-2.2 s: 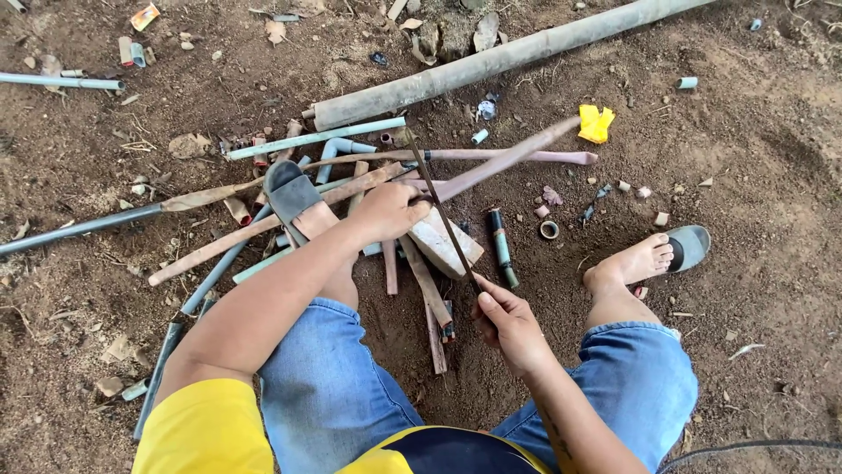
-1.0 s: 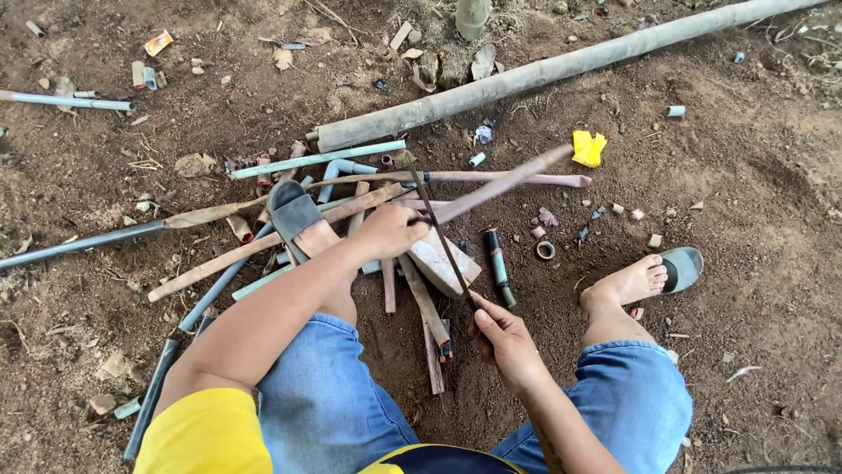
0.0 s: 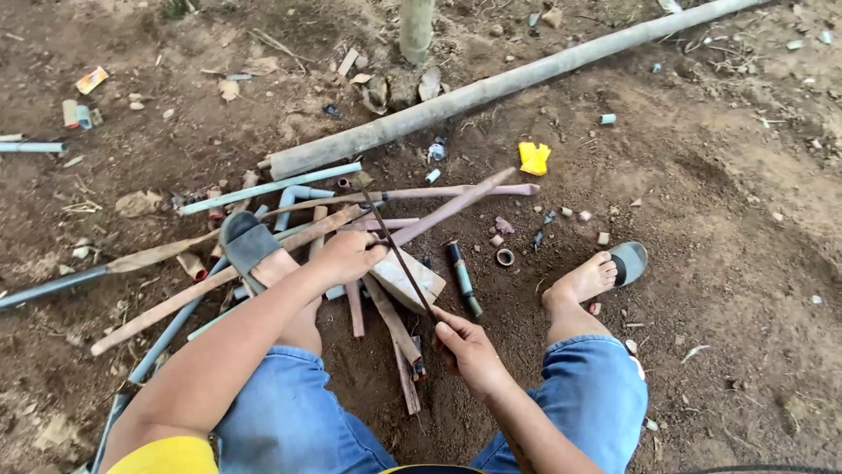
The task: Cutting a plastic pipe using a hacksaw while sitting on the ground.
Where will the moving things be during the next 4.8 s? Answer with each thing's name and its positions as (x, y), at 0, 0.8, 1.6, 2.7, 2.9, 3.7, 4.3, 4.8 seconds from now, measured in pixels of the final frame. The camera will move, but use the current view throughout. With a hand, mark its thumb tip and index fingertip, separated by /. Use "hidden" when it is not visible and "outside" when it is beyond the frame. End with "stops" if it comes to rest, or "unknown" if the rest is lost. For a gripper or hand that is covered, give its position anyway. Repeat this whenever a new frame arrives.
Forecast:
left hand: (377, 247)/(370, 263) (379, 250)/(369, 265) (382, 251)/(371, 264) (385, 256)/(380, 264) (387, 256)/(382, 262) (387, 255)/(384, 261) (392, 259)/(383, 269) (385, 258)/(382, 261)

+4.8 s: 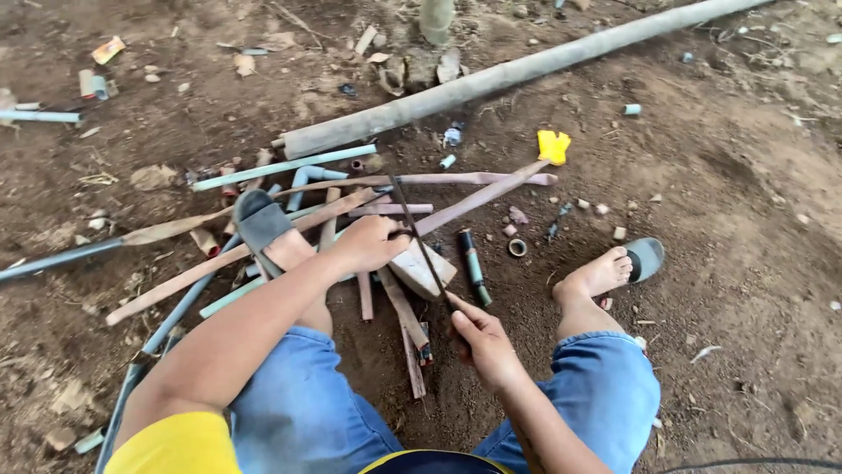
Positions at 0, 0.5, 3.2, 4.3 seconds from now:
long dark blade with black handle: (425, 255) (423, 250) (415, 262) (448, 238)
pinkish plastic pipe: (476, 199) (479, 199) (476, 192) (472, 167)
left hand: (402, 240)/(398, 244) (416, 243)/(406, 244) (401, 227)/(393, 246) (404, 224)/(396, 221)
right hand: (457, 316)/(447, 294) (453, 318)/(445, 296) (464, 324)/(471, 279) (468, 321)/(465, 288)

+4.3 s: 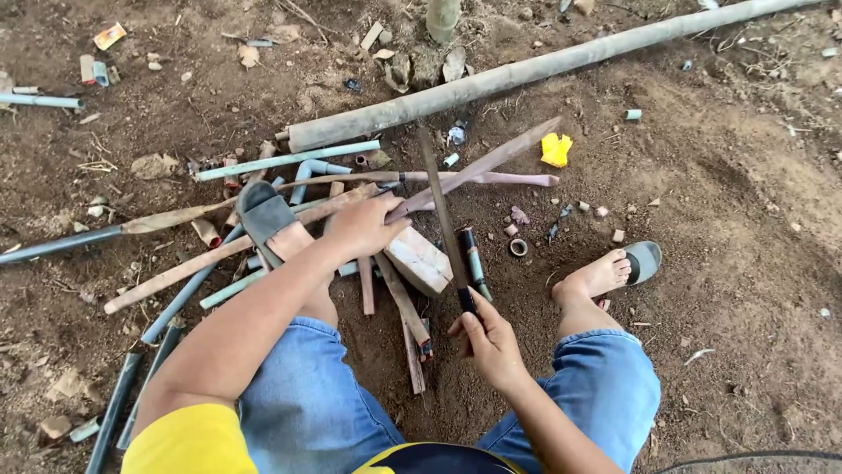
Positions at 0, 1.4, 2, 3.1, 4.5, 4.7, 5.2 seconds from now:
long dark blade with black handle: (449, 237) (423, 250) (428, 243) stops
pinkish plastic pipe: (474, 169) (461, 175) (481, 190) (479, 193) (487, 199) (474, 190) (482, 197)
left hand: (406, 222)/(397, 219) (394, 219)/(383, 231) (408, 225)/(391, 240) (411, 230)/(396, 242) (412, 238)/(399, 251) stops
right hand: (467, 320)/(464, 287) (457, 323)/(449, 280) (459, 315)/(453, 273) stops

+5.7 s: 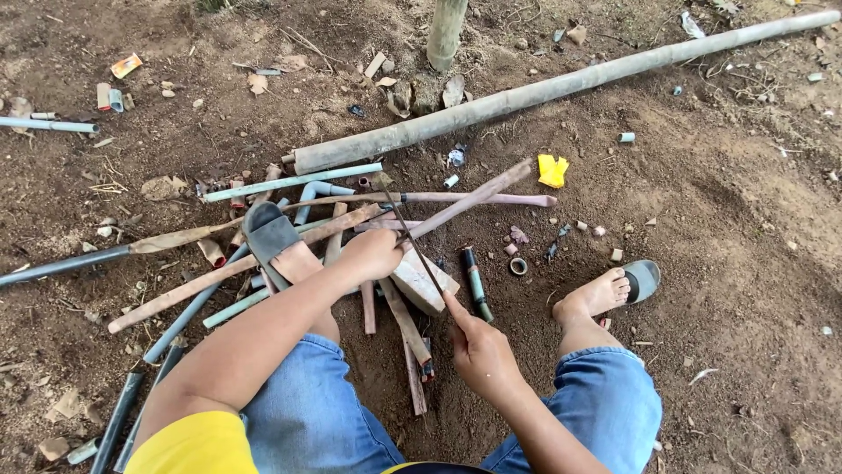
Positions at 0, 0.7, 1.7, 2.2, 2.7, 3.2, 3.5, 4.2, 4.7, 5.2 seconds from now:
pinkish plastic pipe: (467, 201) (471, 197) (473, 189) (473, 178) (474, 187) (473, 183) (471, 180) (465, 183) (475, 184) (473, 187)
left hand: (407, 247)/(392, 264) (403, 240)/(406, 255) (403, 233)/(395, 245) (406, 230)/(395, 240) (403, 229)/(393, 245) (400, 231)/(392, 248) (399, 228)/(391, 246) (396, 228)/(391, 242) (402, 229)/(397, 239) (402, 231)/(398, 237)

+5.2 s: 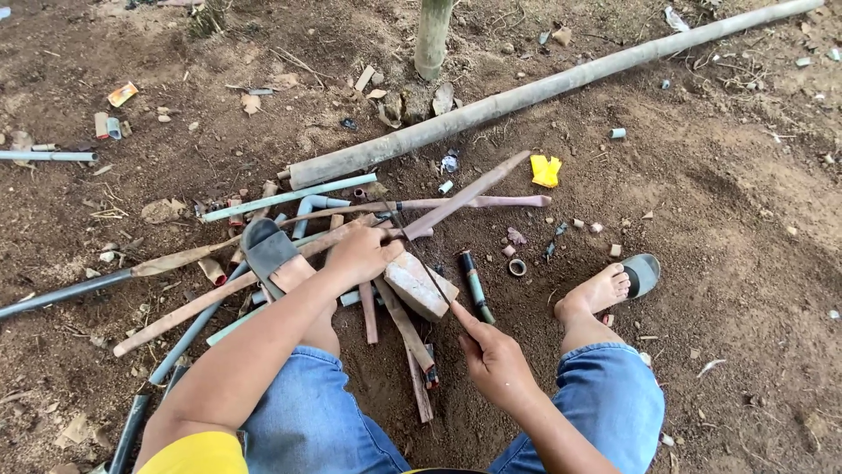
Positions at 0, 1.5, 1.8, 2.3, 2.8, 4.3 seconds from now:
pinkish plastic pipe: (463, 196) (480, 212) (479, 212) (469, 214) (467, 213) (466, 195)
left hand: (395, 243)/(392, 250) (407, 256)/(404, 263) (409, 255)/(404, 262) (405, 253)/(396, 261) (404, 256)/(399, 264) (398, 243)/(394, 256)

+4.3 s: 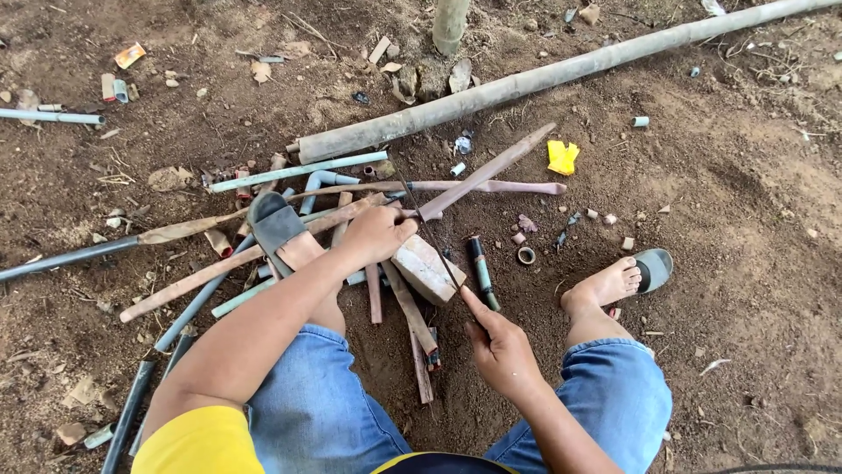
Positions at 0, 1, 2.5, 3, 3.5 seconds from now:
pinkish plastic pipe: (482, 174) (475, 166) (477, 182) (481, 184) (490, 201)
left hand: (409, 220)/(404, 233) (403, 221)/(399, 216) (406, 228)/(396, 226) (411, 232)/(399, 233) (413, 234)/(405, 240)

